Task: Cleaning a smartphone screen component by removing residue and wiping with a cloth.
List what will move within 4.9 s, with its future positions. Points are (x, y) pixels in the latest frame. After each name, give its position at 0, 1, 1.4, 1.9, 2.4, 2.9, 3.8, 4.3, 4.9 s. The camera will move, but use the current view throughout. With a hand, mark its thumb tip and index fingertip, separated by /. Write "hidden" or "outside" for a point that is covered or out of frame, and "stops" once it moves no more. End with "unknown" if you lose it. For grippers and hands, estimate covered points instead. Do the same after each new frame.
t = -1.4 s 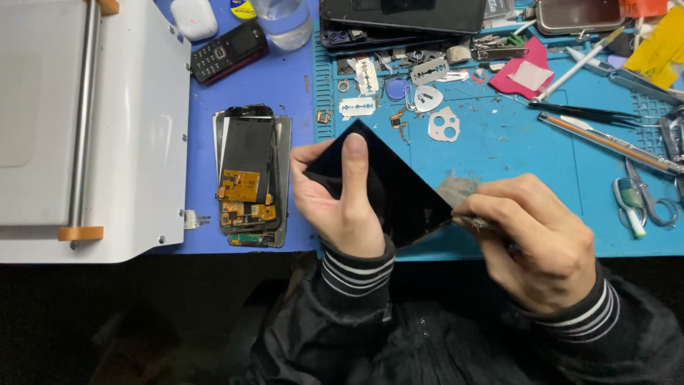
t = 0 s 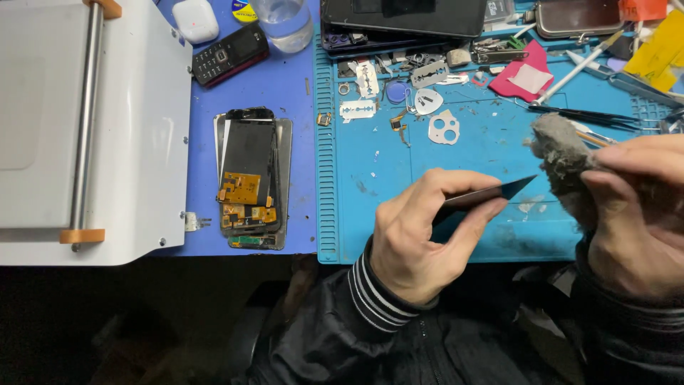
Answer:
black smartphone screen panel: (481, 200) (497, 210) (496, 188) (461, 212) (473, 224) (460, 222) (474, 216) (483, 213) (496, 234)
dirty grey cloth: (564, 163) (540, 138) (556, 114) (576, 138) (564, 186) (582, 193) (567, 225) (584, 185) outside
left hand: (499, 203)/(487, 185) (519, 204)/(536, 179) (511, 197)/(527, 155) (488, 192)/(493, 168) (493, 195)/(467, 194) (469, 179)/(460, 165) (467, 186)/(445, 156) (412, 218)/(413, 199) (498, 242)/(486, 188)
right hand: (602, 158)/(608, 156) (583, 241)/(547, 191) (611, 191)/(551, 152) (603, 143)/(585, 134) (523, 161)/(529, 177) (542, 164)/(548, 150) (522, 227)/(520, 223) (527, 207)/(527, 205) (669, 154)/outside

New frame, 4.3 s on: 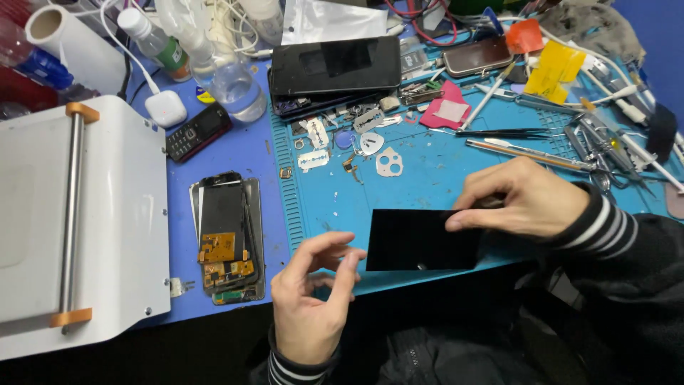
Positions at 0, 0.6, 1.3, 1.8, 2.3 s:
black smartphone screen panel: (423, 240) (431, 256) (400, 269) stops
dirty grey cloth: (489, 202) (561, 183) outside outside outside
left hand: (353, 255)/(351, 238) (431, 262)/(410, 219) outside outside/(251, 361) outside/(158, 360)
right hand: (452, 228)/(454, 226) (523, 170)/(531, 136) (435, 365)/(434, 351) (384, 350)/(382, 321) (328, 377)/(291, 295)

